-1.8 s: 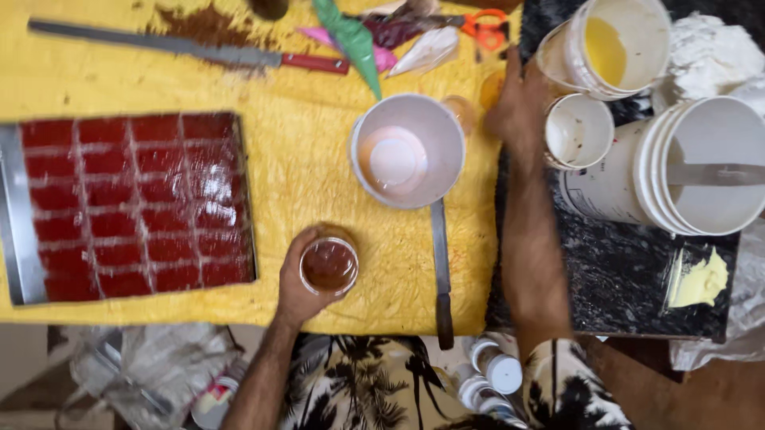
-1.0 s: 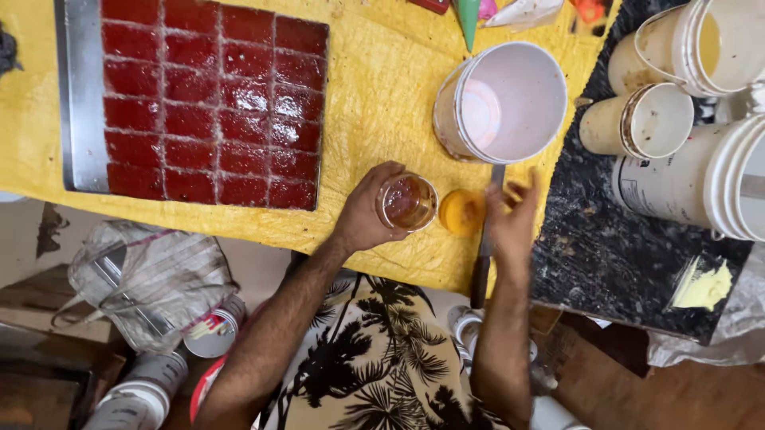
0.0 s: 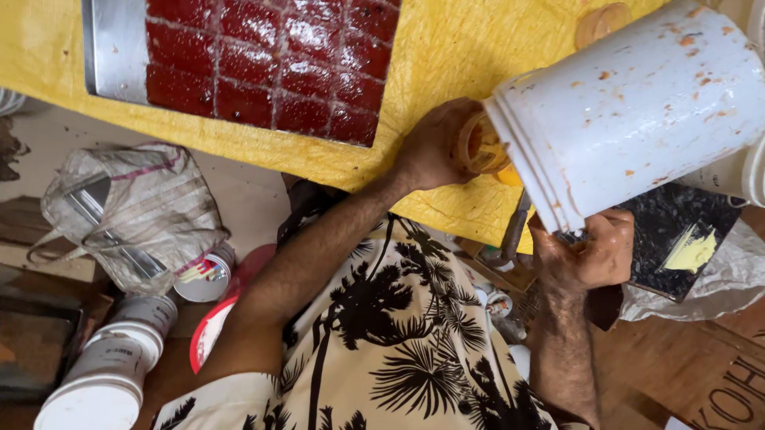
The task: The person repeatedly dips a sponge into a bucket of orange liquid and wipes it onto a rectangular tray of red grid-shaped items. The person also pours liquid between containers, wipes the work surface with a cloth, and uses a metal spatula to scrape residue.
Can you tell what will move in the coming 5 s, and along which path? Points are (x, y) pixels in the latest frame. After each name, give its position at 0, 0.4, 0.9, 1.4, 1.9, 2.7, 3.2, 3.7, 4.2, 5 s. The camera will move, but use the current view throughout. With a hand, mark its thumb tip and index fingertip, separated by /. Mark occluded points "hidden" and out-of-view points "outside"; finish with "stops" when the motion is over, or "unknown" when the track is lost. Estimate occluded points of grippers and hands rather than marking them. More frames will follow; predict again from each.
small clear jar: (480, 143) (489, 131) (490, 132) (491, 133) (465, 147) (469, 148) hidden hidden hidden (465, 154)
yellow jar lid: (510, 174) (510, 174) (510, 174) (510, 174) (510, 174) (504, 155) (460, 136) (461, 146) (466, 147) (471, 144)
white plastic bucket with orange residue: (628, 113) (630, 143) (673, 196) (688, 206) (547, 67) (554, 61) stops
left hand: (474, 177)/(475, 103) (476, 175)/(478, 95) (471, 177)/(479, 94) (471, 178)/(479, 95) (466, 178)/(464, 110) (467, 183)/(471, 108) (466, 163)/(466, 113) (467, 177)/(471, 123) (466, 174)/(477, 122) (481, 175)/(476, 100)
right hand: (531, 204)/(583, 215) (576, 207)/(602, 225) (654, 257)/(706, 288) (664, 283)/(698, 305) (591, 91)/(584, 95) (500, 171)/(519, 139) (448, 141)/(467, 97) (441, 160)/(464, 128) (444, 157)/(469, 125) (511, 153)/(547, 113)

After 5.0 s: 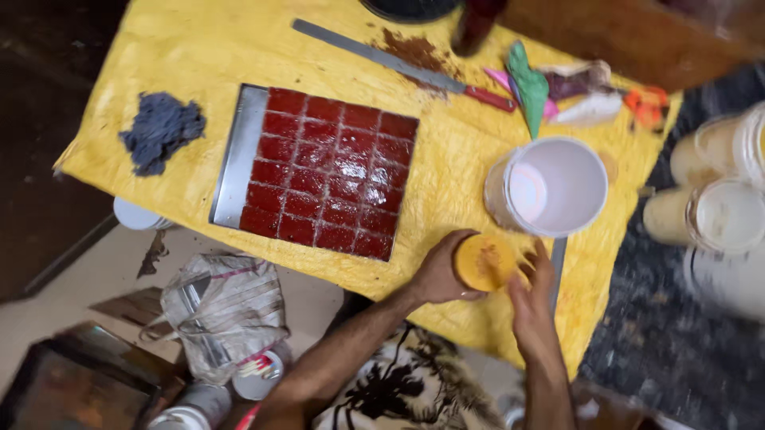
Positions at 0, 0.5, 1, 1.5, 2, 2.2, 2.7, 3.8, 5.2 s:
small clear jar: (471, 272) (307, 7) outside hidden hidden hidden hidden hidden hidden
yellow jar lid: (485, 262) outside hidden hidden hidden hidden hidden hidden hidden
blue-grey cloth: (161, 130) (161, 130) (161, 130) (170, 228) (465, 428) outside outside (580, 347) (577, 281)
metal spatula with dark wooden handle: (557, 269) (557, 269) (557, 269) (557, 269) (557, 269) (557, 269) (557, 269) (632, 314) (641, 344)
left hand: (484, 293)/(476, 229) (344, 30)/outside (284, 16)/outside (165, 223)/(170, 224) outside/(474, 395) (519, 426)/(520, 407) outside (581, 393)/(598, 356) (599, 329)/(598, 288)
right hand: (501, 276)/(534, 242) (492, 325)/(512, 303) (458, 334)/(480, 328) (423, 340)/(438, 318) (498, 420)/(514, 402) outside outside/(538, 422) (618, 401)/(640, 394) (629, 415)/(646, 399)

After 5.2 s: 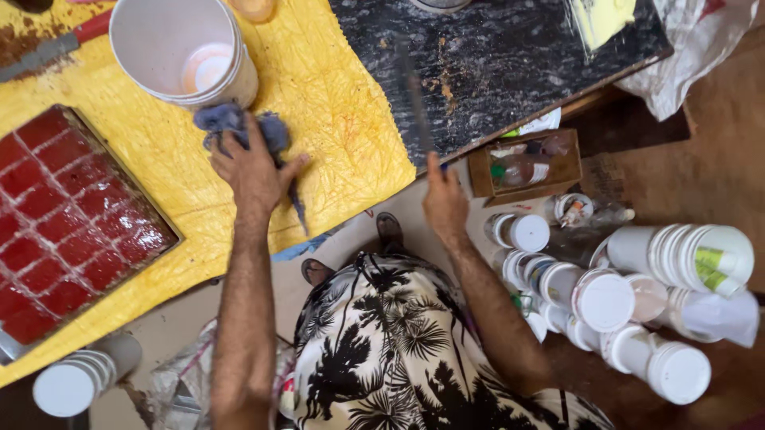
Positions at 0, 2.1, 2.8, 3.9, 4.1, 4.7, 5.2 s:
blue-grey cloth: (245, 129) (225, 161) stops
metal spatula with dark wooden handle: (418, 113) (440, 141) (561, 85) (466, 115) (531, 73) (462, 205) (488, 146)
baking tray of cake scraps: hidden (133, 397) (336, 275) (401, 244) (414, 239) (421, 236) (409, 245)
left hand: (296, 152)/(246, 119) outside (357, 314)/(353, 303) (403, 291)/(388, 278) (411, 287)/(397, 273) (412, 285)/(396, 267) (408, 290)/(404, 281)
right hand: (436, 183)/(438, 157) (447, 206)/(447, 197) (576, 146)/(587, 121) (535, 115)/(512, 100) (574, 117)/(571, 91) (532, 233)/(509, 222) (638, 251)/(617, 233)

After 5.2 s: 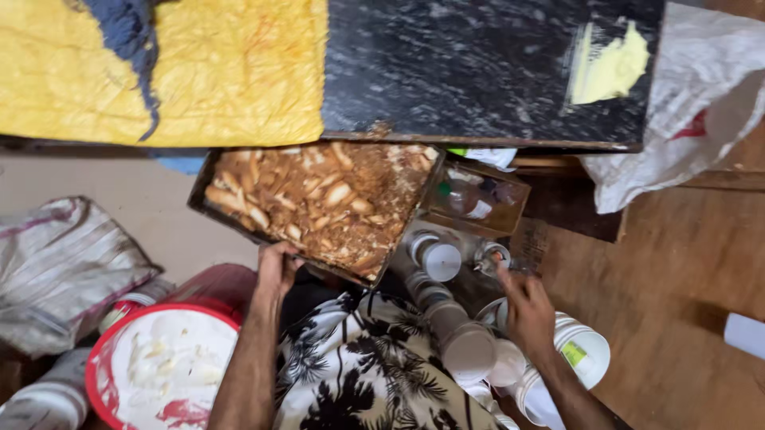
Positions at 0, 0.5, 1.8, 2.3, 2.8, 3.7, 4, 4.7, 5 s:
metal spatula with dark wooden handle: (427, 137) (478, 88) (411, 280) (397, 120) (414, 259) (511, 80) stops
baking tray of cake scraps: (317, 205) (312, 205) (268, 209) (285, 207) (274, 200) (278, 207) (289, 214) (122, 199) outside
left hand: (294, 248)/(295, 237) (290, 248)/(286, 229) (259, 263)/(260, 256) (271, 256)/(275, 246) (268, 254)/(273, 241) (271, 253)/(271, 243) (279, 251)/(274, 234) (158, 273)/(150, 266) (60, 221)/(51, 213)
right hand: (510, 293)/(499, 268) (492, 147)/(494, 128) (458, 305)/(451, 298) (441, 176)/(439, 180) (473, 282)/(443, 264) (347, 192)/(347, 160) (374, 150)/(364, 152) (387, 226)/(371, 202) (310, 200)/(307, 172)

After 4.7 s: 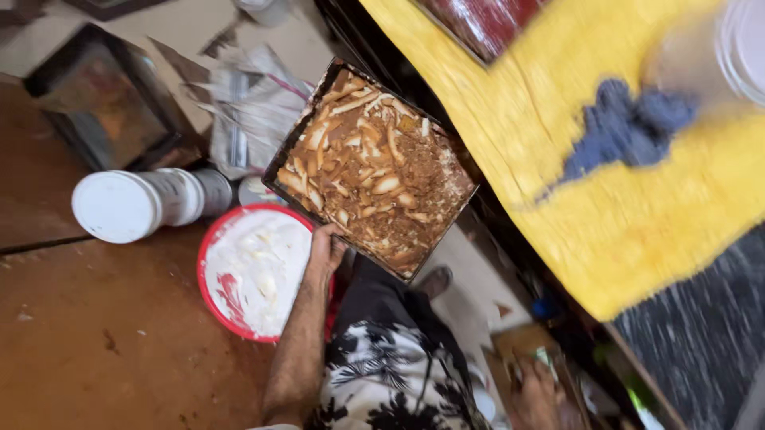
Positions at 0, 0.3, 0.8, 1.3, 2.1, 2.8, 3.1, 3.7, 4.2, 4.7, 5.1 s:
blue-grey cloth: (628, 128) (628, 128) (628, 128) (542, 255) (611, 301) (599, 354) (640, 287) (732, 318) (677, 164) (761, 385) outside
metal spatula with dark wooden handle: outside outside outside outside outside outside (763, 416) (701, 268) (643, 368) outside outside
baking tray of cake scraps: (371, 171) (327, 81) hidden hidden hidden hidden hidden hidden hidden hidden hidden
left hand: (338, 233)/(338, 223) (327, 147)/(327, 138) (290, 43)/(302, 49) (388, 203)/(409, 185) (611, 290)/(612, 305) (596, 332)/(593, 296) (601, 279)/(638, 247) (690, 308)/(691, 283) (671, 137)/(659, 139) (711, 333)/(703, 341) (649, 300)/(635, 285)
right hand: (510, 376)/(516, 344) (485, 304)/(501, 281) (544, 188)/(598, 168) (587, 266)/(573, 249) outside/(595, 382) (675, 429)/(700, 400) outside (630, 373)/(635, 371) outside (660, 351)/(718, 349) (730, 423)/outside

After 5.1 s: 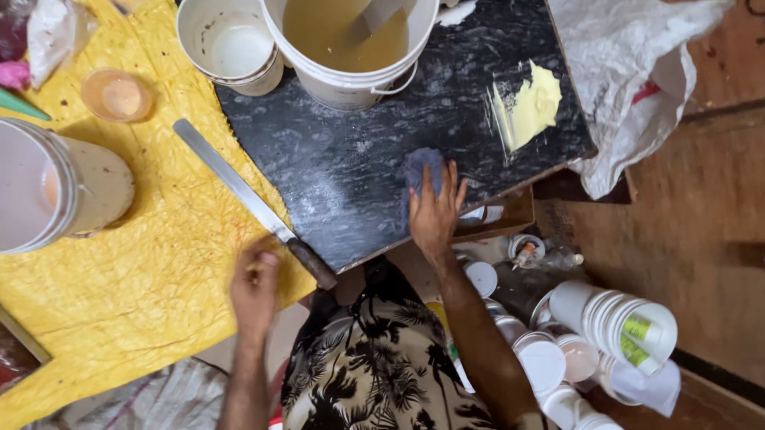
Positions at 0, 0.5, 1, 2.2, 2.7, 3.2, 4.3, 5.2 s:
blue-grey cloth: (423, 174) (379, 107) (285, 198) (283, 280) (290, 284) stops
metal spatula with dark wooden handle: (253, 203) (253, 203) (221, 189) (212, 283) stops
long knife with blue handle: (377, 17) (377, 17) (377, 17) (377, 17) outside outside outside hidden
left hand: (272, 252)/(270, 244) (299, 225)/(238, 220) (273, 256)/(234, 243) (248, 263)/(231, 248) (346, 156)/(310, 117) outside outside unknown
right hand: (414, 192)/(429, 168) (376, 115)/(386, 98) (291, 215)/(273, 195) (296, 218)/(302, 215) outside outside outside outside

